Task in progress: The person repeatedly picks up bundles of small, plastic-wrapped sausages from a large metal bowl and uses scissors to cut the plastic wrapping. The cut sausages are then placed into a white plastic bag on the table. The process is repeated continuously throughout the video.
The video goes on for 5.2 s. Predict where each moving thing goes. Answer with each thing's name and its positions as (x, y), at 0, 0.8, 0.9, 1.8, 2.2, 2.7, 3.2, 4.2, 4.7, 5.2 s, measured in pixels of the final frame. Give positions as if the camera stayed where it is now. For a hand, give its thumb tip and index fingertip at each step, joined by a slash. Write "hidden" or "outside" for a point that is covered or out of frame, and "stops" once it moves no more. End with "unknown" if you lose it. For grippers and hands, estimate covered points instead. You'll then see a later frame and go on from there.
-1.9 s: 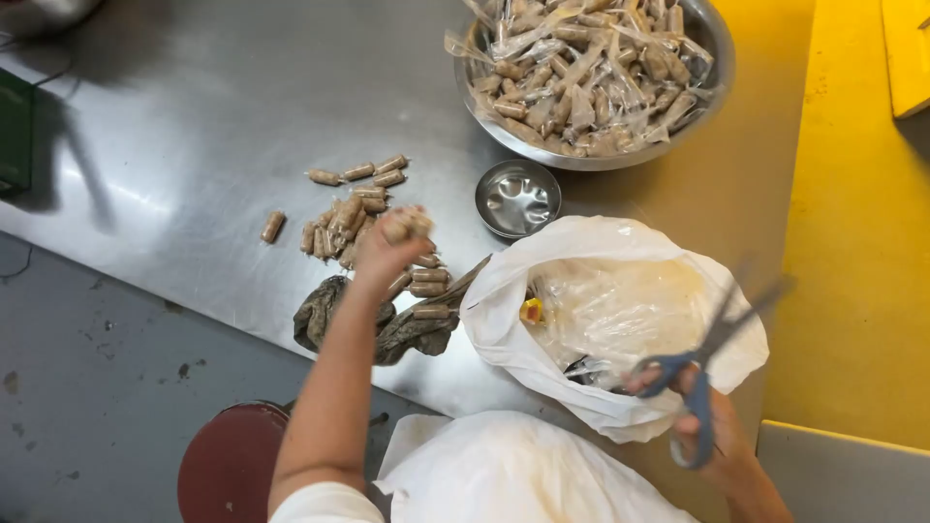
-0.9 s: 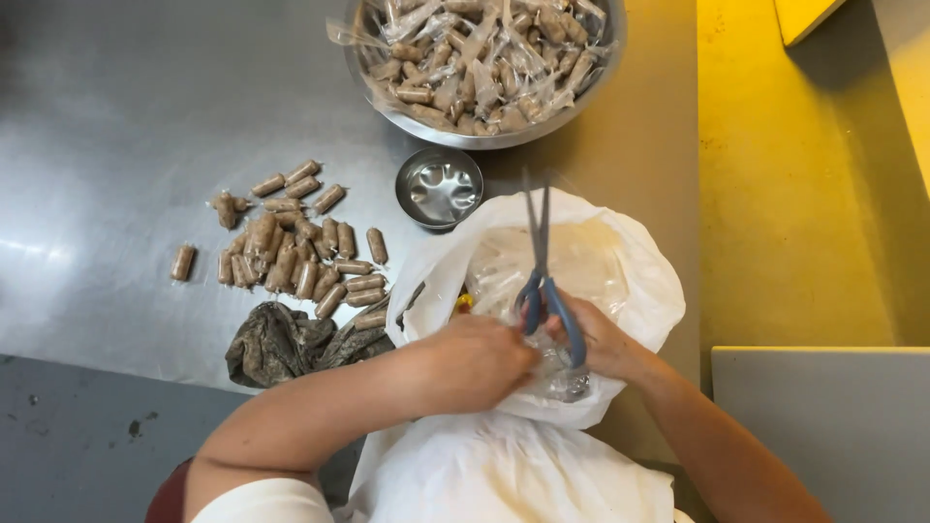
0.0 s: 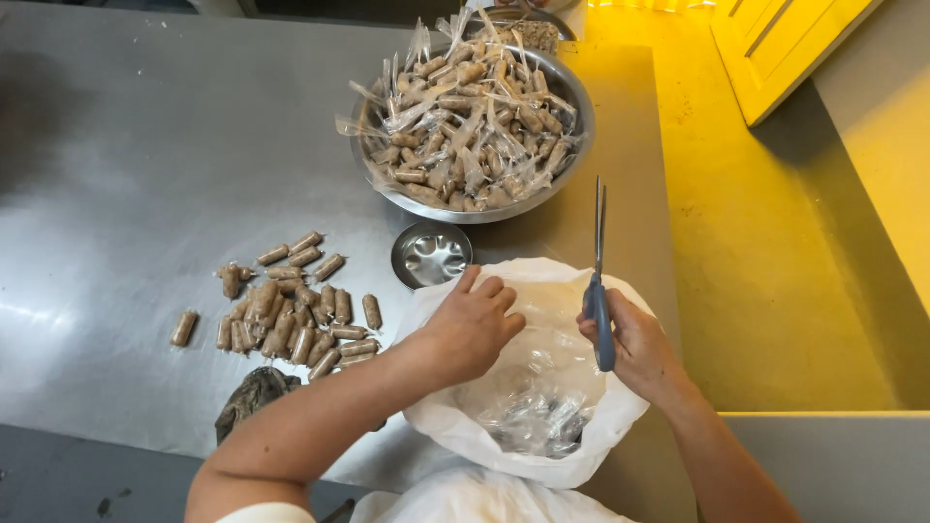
blue-handled scissors: (597, 279) (695, 295) (690, 291) (676, 307) (662, 283) (687, 310) (683, 317) (682, 323) (581, 222) (577, 374)
white plastic bag: (526, 370) (531, 349) stops
large metal bowl of wrapped sausages: (474, 128) (474, 128) (474, 128) (479, 134) (506, 127) (515, 128) stops
bunch of wrapped sausages: hidden hidden hidden hidden hidden hidden (508, 133) (537, 183) (501, 89) (533, 184)
left hand: (493, 335)/(509, 325) (425, 177)/(421, 169) (422, 160)/(424, 160) (377, 139)/(373, 143) (426, 181)/(423, 179) (489, 193)/(488, 179) (518, 158)/(515, 122) (528, 204)/(539, 197) (525, 117)/(524, 86) (525, 156)/(546, 140)
right hand: (572, 319)/(583, 319) (687, 343)/(641, 349) (685, 341)/(637, 347) (674, 355)/(624, 354) (662, 335)/(615, 337) (686, 356)/(631, 362) (679, 363)/(628, 369) (676, 365)/(625, 376) (560, 252)/(536, 262) (575, 426)/(558, 432)

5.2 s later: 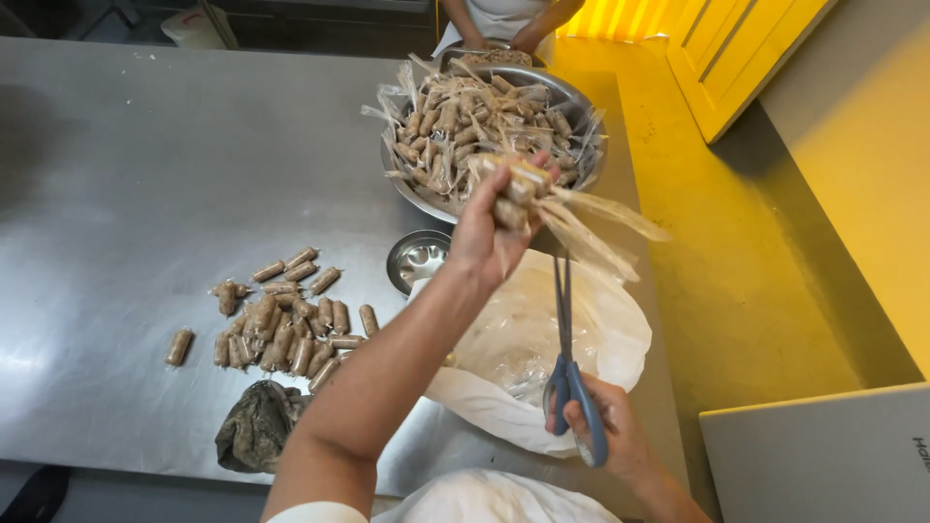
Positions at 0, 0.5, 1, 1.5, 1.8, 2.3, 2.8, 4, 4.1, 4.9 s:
blue-handled scissors: (567, 359) (541, 410) (532, 395) (527, 401) (531, 411) (526, 418) (580, 342) (526, 434) (526, 435) (525, 426)
bunch of wrapped sausages: (516, 192) (499, 273) (487, 275) (485, 291) (477, 303) (479, 334) (444, 342) (479, 341) (481, 342) (475, 353)
left hand: (507, 167)/(525, 153) (485, 263)/(491, 239) (477, 269)/(473, 246) (471, 286)/(470, 268) (461, 297)/(463, 278) (483, 329)/(466, 308) (446, 333)/(427, 315) (465, 333)/(463, 315) (466, 334)/(465, 316) (469, 346)/(462, 329)
right hand: (569, 404)/(553, 416) (560, 457)/(534, 481) (532, 437)/(525, 461) (528, 440)/(528, 461) (532, 447)/(534, 468) (530, 458)/(531, 471) (572, 399)/(529, 379) (532, 471)/(532, 491) (532, 473)/(533, 494) (524, 462)/(524, 486)

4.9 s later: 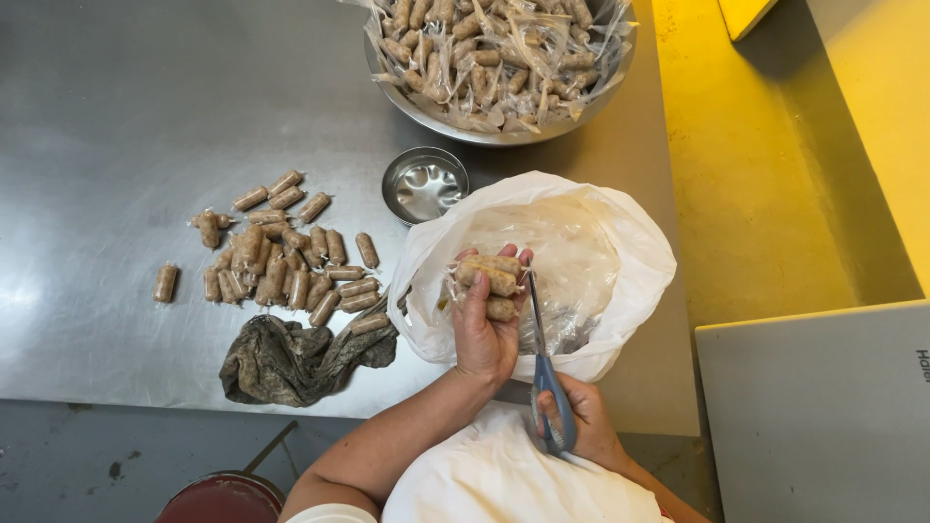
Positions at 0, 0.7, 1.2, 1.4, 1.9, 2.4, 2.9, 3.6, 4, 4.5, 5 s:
blue-handled scissors: (542, 356) (563, 374) (564, 375) (564, 376) (560, 370) (578, 377) (573, 376) (584, 377) (569, 370) (570, 371) (649, 301)
bunch of wrapped sausages: (490, 283) (501, 289) (502, 297) (502, 297) (507, 311) (502, 301) (497, 304) (494, 309) (502, 317) (501, 319) (467, 349)
left hand: (483, 276)/(474, 257) (497, 300)/(513, 250) (492, 312)/(515, 268) (489, 315)/(512, 266) (496, 325)/(515, 280) (490, 319)/(513, 272) (486, 320)/(508, 277) (486, 333)/(506, 285) (510, 347)/(521, 307) (502, 344)/(522, 308) (464, 380)/(488, 337)
right hand: (542, 392)/(541, 413) (562, 424)/(601, 419) (564, 421)/(605, 418) (567, 425)/(602, 422) (562, 416)/(590, 420) (575, 429)/(614, 422) (575, 421)/(611, 420) (584, 423)/(621, 417) (566, 418)/(604, 406) (578, 417)/(612, 417) (633, 364)/(601, 349)

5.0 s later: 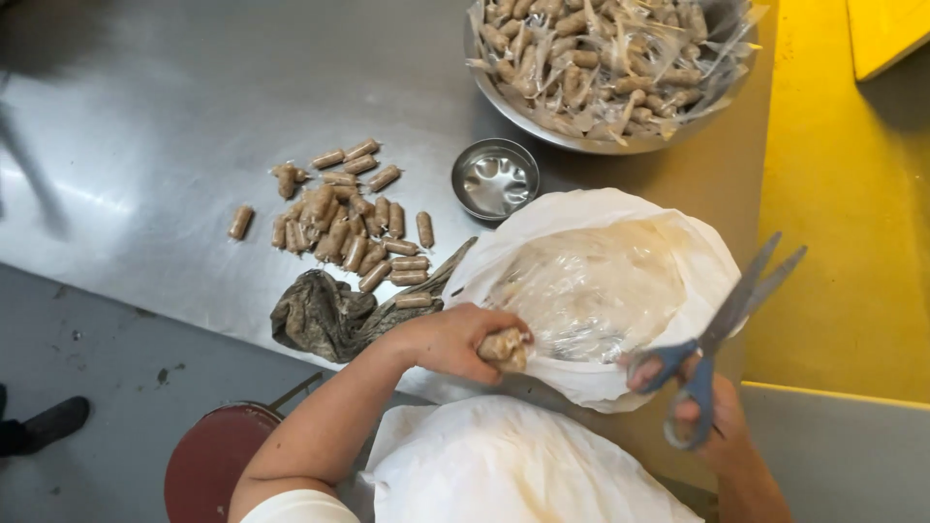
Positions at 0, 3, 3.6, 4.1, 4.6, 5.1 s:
blue-handled scissors: (708, 344) (686, 351) (690, 347) (698, 363) (694, 360) (688, 362)
bunch of wrapped sausages: hidden hidden (578, 19) (580, 39) (582, 59) (583, 77)
left hand: (496, 378)/(528, 342) (595, 128)/(586, 122) (568, 44)/(584, 28) (559, 132)/(565, 125) (550, 135)/(558, 112) (568, 98)/(572, 91)
right hand: (675, 406)/(642, 382) (685, 376)/(646, 385) (685, 373)/(650, 371) (694, 378)/(666, 379) (690, 372)/(663, 377) (694, 374)/(655, 376)

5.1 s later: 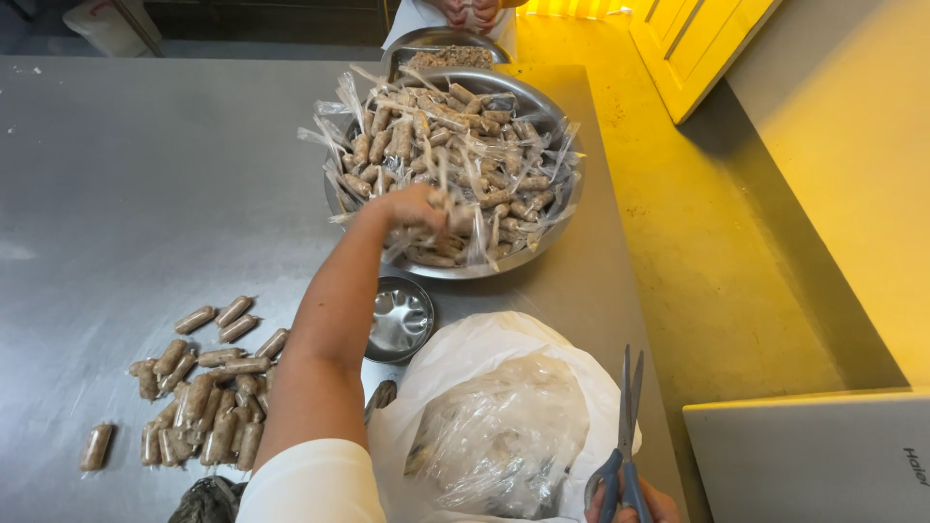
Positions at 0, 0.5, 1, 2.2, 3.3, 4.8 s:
blue-handled scissors: (623, 455) (589, 438) (596, 464) outside stops
bunch of wrapped sausages: (449, 214) (416, 154) (437, 158) (454, 392) (461, 398) (473, 439)
left hand: (440, 234)/(442, 226) (402, 149)/(438, 135) (442, 151)/(438, 126) (448, 377)/(441, 358) (450, 387)/(453, 363) (484, 437)/(468, 397)
right hand: (632, 467)/(599, 479) (592, 494)/(570, 481) outside/(570, 509) outside outside outside

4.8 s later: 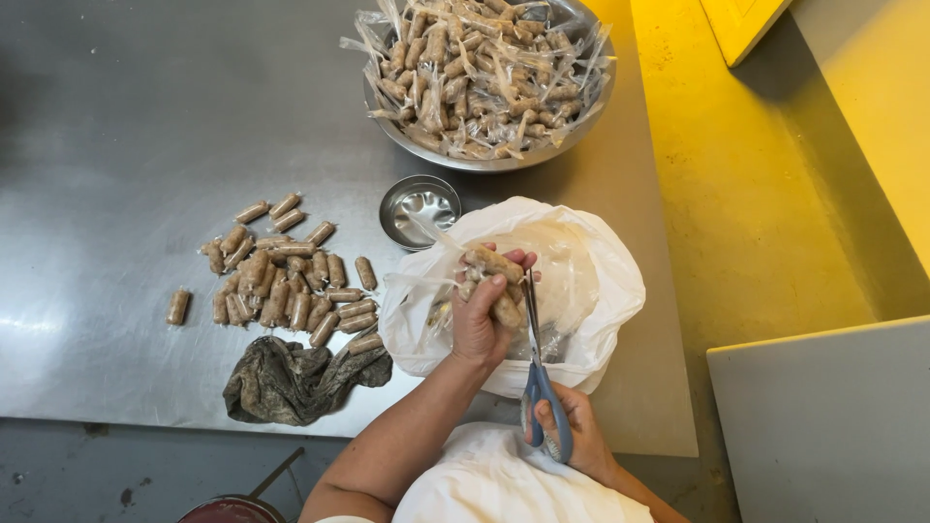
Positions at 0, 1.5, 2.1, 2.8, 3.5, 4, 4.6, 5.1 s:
blue-handled scissors: (536, 363) (569, 368) (553, 374) (550, 379) (543, 381) (540, 380) (547, 393) (543, 389)
bunch of wrapped sausages: (494, 282) (495, 276) (492, 294) (489, 297) (486, 326) (485, 325) (478, 315) (482, 317)
left hand: (504, 276)/(492, 249) (500, 293)/(495, 279) (488, 299)/(487, 287) (484, 299)/(483, 287) (475, 348)/(488, 308) (469, 345)/(483, 312) (478, 340)/(491, 301) (483, 339)/(494, 300)
right hand: (539, 402)/(533, 424) (569, 417)/(596, 416) (549, 419)/(587, 426) (551, 424)/(577, 432) (543, 427)/(576, 430) (543, 426)/(560, 429) (552, 443)/(580, 441) (547, 434)/(581, 431)

